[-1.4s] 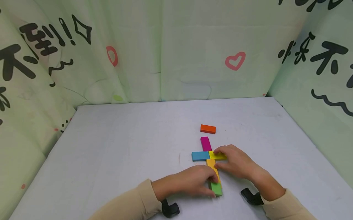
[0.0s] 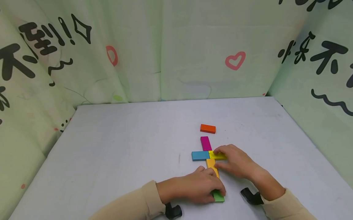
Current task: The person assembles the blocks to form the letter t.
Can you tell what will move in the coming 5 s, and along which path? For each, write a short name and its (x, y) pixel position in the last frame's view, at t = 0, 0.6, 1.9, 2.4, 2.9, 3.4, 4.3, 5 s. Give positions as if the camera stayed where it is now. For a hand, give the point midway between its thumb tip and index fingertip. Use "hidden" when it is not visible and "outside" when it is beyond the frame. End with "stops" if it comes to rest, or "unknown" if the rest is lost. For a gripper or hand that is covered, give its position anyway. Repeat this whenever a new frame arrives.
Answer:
left hand: (223, 196) (226, 198) (225, 196) (225, 196) (225, 195) (219, 186) (213, 156) (214, 155)

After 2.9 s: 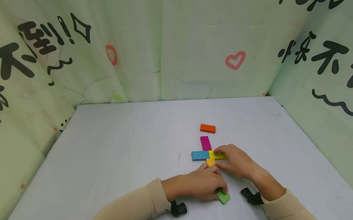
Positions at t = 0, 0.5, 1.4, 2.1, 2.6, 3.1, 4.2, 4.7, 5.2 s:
left hand: (224, 195) (219, 186) (213, 156) stops
right hand: (218, 157) (218, 158) (217, 158) (217, 158) (217, 159) (217, 159) (219, 128) (213, 127) (216, 128)

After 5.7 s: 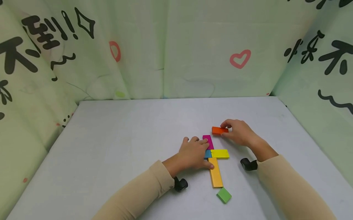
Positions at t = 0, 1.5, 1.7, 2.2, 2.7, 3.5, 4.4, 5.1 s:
red-orange rectangular block: (220, 131) (235, 161) (237, 165) (239, 176) (242, 183) (244, 195) (244, 200) (243, 200)
right hand: (225, 131) (238, 161) (241, 166) (243, 175) (246, 183) (249, 193) (248, 199) (247, 198)

